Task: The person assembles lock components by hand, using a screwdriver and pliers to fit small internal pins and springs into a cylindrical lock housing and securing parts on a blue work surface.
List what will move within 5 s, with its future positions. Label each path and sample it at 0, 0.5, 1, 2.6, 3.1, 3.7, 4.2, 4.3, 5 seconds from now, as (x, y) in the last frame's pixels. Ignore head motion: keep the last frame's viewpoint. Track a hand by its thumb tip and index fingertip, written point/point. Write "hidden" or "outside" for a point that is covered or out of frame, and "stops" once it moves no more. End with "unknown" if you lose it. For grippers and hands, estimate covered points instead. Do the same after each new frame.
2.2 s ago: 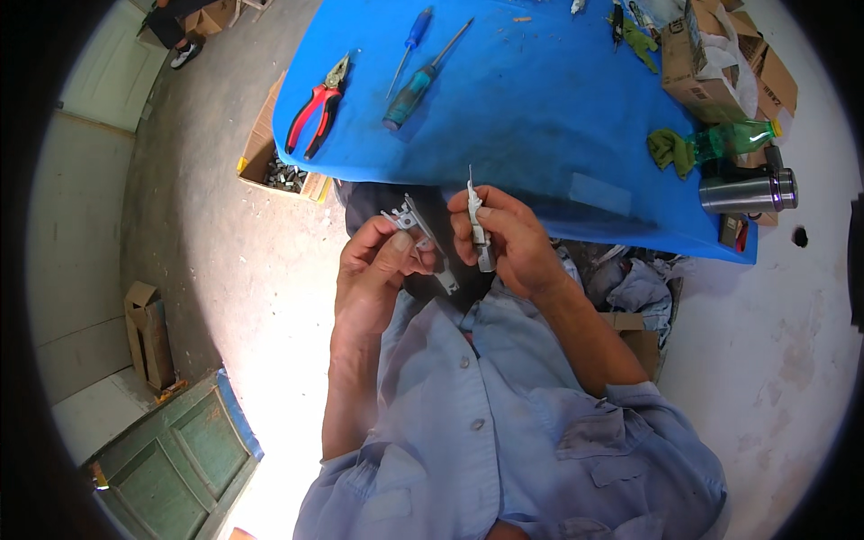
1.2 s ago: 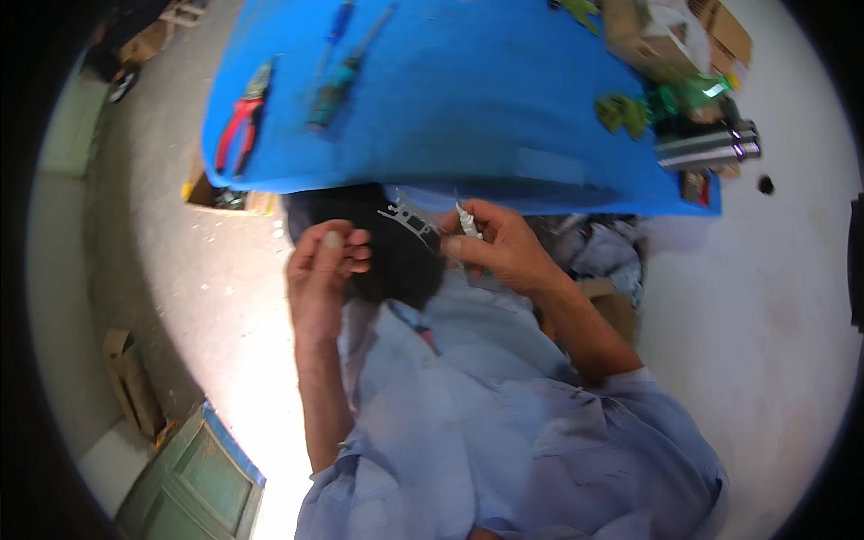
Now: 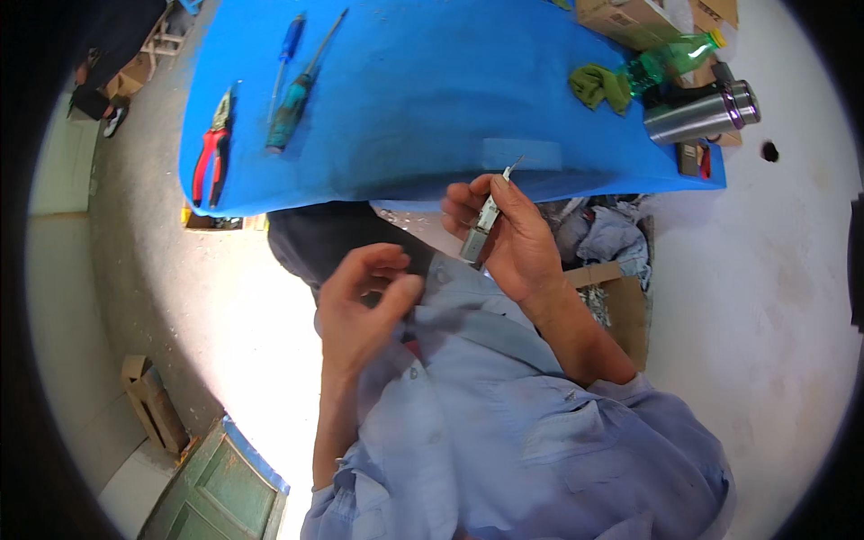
small silver cylindrical motor: (474, 246) (431, 263) (393, 263) (385, 259) (386, 259) (391, 260) (384, 270) (387, 273) (389, 283)
white plastic piece with metal pin: (493, 204) (447, 219) (425, 224) (424, 229) (422, 232) (426, 229) (416, 242) (412, 251) (417, 271)
left hand: (413, 282)/(396, 253) (445, 280)/(424, 244) (401, 269)/(388, 244) (393, 259)/(393, 250) (389, 258)/(395, 253) (399, 263)/(389, 249) (385, 273)/(384, 269) (387, 276)/(387, 273) (390, 293)/(383, 270)
right hand: (502, 178)/(474, 185) (456, 191)/(422, 202) (432, 202)/(404, 210) (432, 212)/(408, 221) (430, 208)/(408, 224) (423, 208)/(412, 226) (435, 262)/(422, 226) (428, 268)/(412, 237) (420, 285)/(425, 267)

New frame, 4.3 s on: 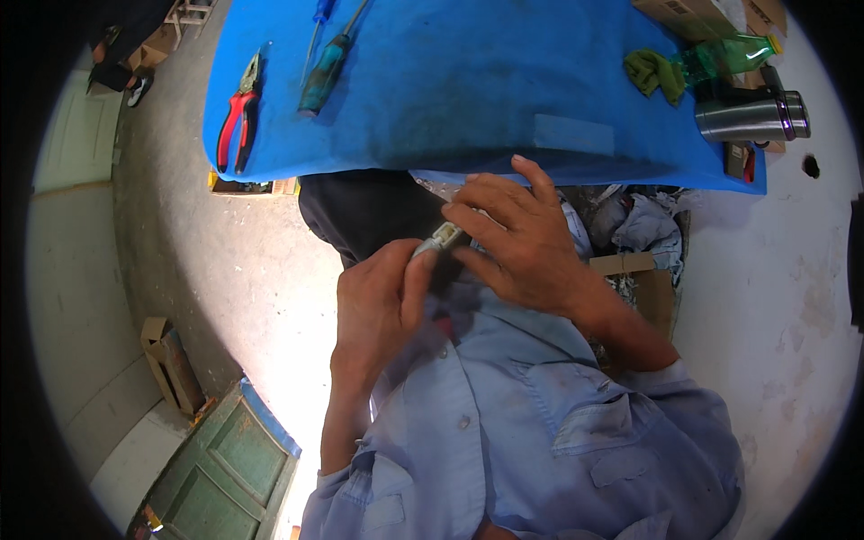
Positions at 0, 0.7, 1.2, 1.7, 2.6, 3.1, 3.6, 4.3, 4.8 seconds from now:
small silver cylindrical motor: (425, 248) (426, 259) (424, 266) (422, 270) (414, 244) (407, 234) (401, 232) (396, 245) (397, 237)
white plastic piece with metal pin: (454, 227) (456, 249) (448, 257) (444, 265) (434, 232) (429, 223) (425, 211) (418, 226) (417, 221)
left hand: (424, 253)/(424, 249) (426, 270)/(421, 245) (431, 278)/(415, 256) (428, 281)/(404, 273) (420, 252)/(397, 265) (417, 240)/(394, 257) (413, 235)/(395, 248) (403, 245)/(400, 250) (407, 236)/(403, 246)
right hand: (468, 246)/(455, 213) (458, 263)/(465, 245) (450, 274)/(458, 253) (447, 278)/(453, 258) (437, 248)/(442, 230) (428, 236)/(430, 218) (421, 221)/(424, 206) (413, 238)/(418, 232) (410, 236)/(417, 230)

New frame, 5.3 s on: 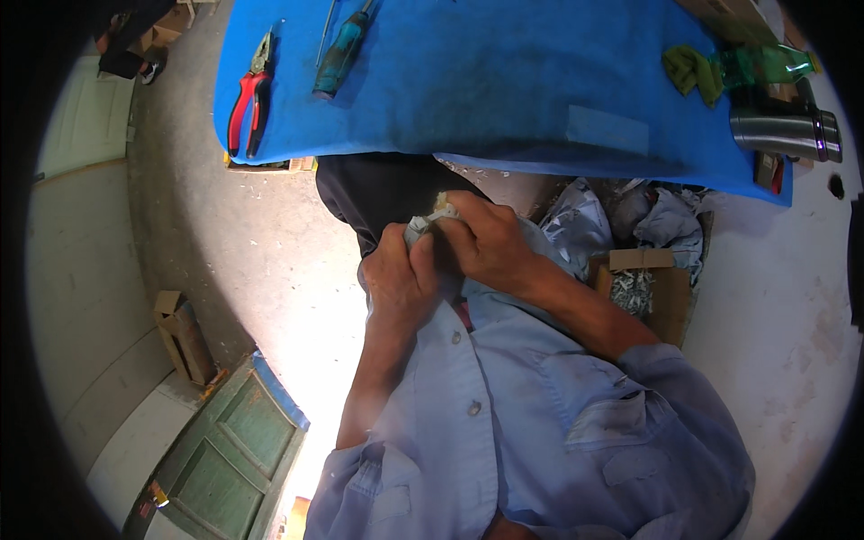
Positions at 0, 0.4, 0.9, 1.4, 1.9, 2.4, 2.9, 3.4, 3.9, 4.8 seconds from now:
small silver cylindrical motor: (416, 231) (429, 242) (449, 247) (457, 246) (441, 235) (441, 240) (450, 241) (446, 238) (451, 234) (516, 17)
white plastic piece with metal pin: (444, 205) (492, 203) (650, 234) (655, 309) hidden hidden hidden hidden hidden hidden
left hand: (419, 233)/(412, 232) (434, 244)/(426, 236) (455, 245)/(446, 229) (463, 242)/(456, 225) (449, 240)/(456, 227) (434, 251)/(458, 272) (442, 250)/(458, 281) (441, 244)/(460, 276) (444, 243)/(467, 266) (297, 156)/(299, 158)
right hand: (439, 222)/(443, 204) (479, 219)/(481, 195) (641, 233)/(643, 227) (664, 312)/(664, 318) (603, 225)/(603, 215) (467, 230)/(447, 220) (464, 218)/(450, 224) (464, 214)/(447, 219) (470, 213)/(450, 219) outside

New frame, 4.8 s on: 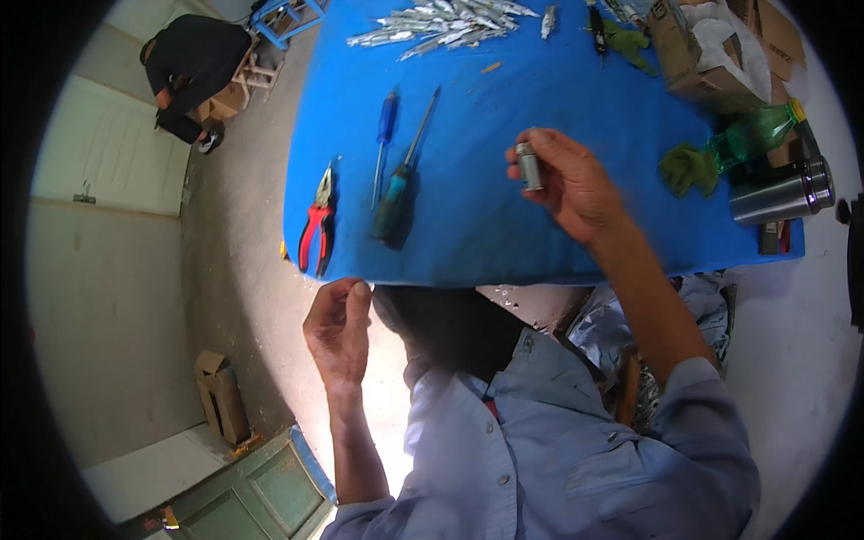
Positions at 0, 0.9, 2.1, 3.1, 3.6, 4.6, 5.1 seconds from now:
small silver cylindrical motor: (529, 167) (504, 115) (503, 111) (503, 111) (505, 109) (505, 110) (605, 157)
blue-handled screwdriver: (383, 142) (384, 136) (425, 82) (453, 115) (458, 118) (435, 164) (354, 194)
left hand: (362, 286)/(362, 285) (384, 144)/(364, 139) (417, 93)/(391, 84) (446, 129)/(441, 117) (452, 133)/(447, 120) (438, 175)/(434, 158) (360, 189)/(353, 185)
right hand: (538, 131)/(520, 140) (505, 85)/(488, 95) (498, 80)/(487, 93) (500, 79)/(489, 92) (501, 78)/(488, 91) (503, 80)/(489, 90) (612, 134)/(591, 126)

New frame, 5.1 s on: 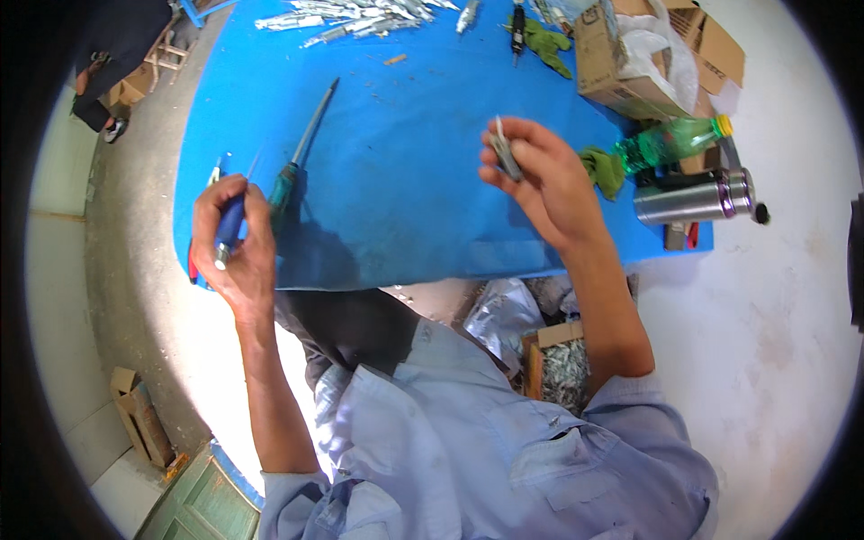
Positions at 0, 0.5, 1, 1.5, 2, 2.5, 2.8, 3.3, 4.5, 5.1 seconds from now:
small silver cylindrical motor: (506, 158) (577, 272) (609, 260) (594, 278) (582, 282) (622, 286) (637, 280) (636, 277) (648, 272) (611, 281)
blue-handled screwdriver: (240, 197) (251, 174) (244, 177) stops
left hand: (247, 190)/(239, 186) (263, 174)/(253, 165) (256, 175)/(248, 170) (259, 175)/(248, 165) (257, 176)/(247, 168) (259, 177)/(248, 166) (257, 176)/(247, 166) (256, 176)/(247, 162) stops
right hand: (517, 135)/(495, 125) (570, 279)/(580, 261) (601, 263)/(612, 250) (604, 269)/(607, 254) (590, 280)/(586, 261) (606, 286)/(616, 274) (614, 273)/(626, 264) (619, 270)/(630, 259) (627, 271)/(638, 260) (620, 278)/(607, 266)

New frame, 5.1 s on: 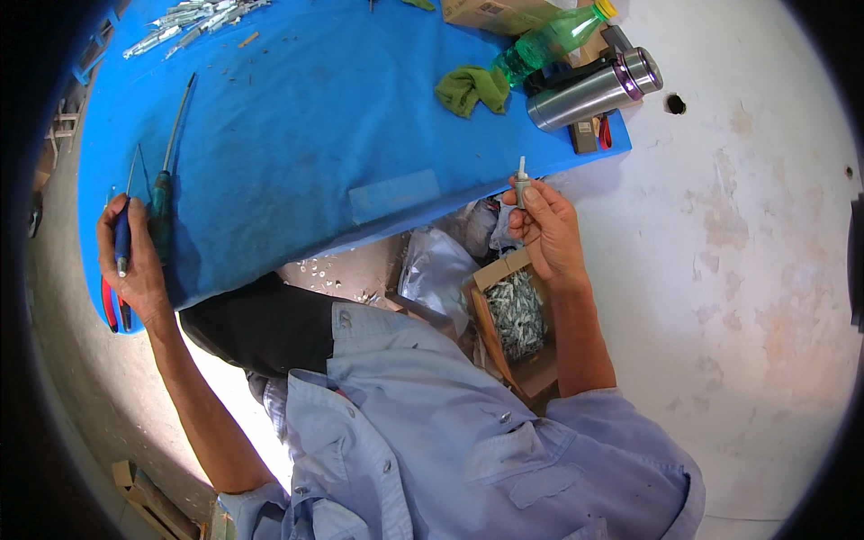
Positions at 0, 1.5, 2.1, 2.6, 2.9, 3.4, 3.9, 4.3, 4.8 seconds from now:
small silver cylindrical motor: (522, 193) (533, 181) (537, 174) (535, 178) (535, 184) (529, 187) (527, 189) (549, 180) (510, 157)
right hand: (530, 187)/(514, 180) (521, 193)/(530, 183) (530, 178)/(541, 172) (529, 181)/(539, 176) (524, 184)/(534, 177) (521, 185)/(531, 179) (524, 187)/(533, 181) (529, 184)/(539, 179) (496, 160)/(505, 150)

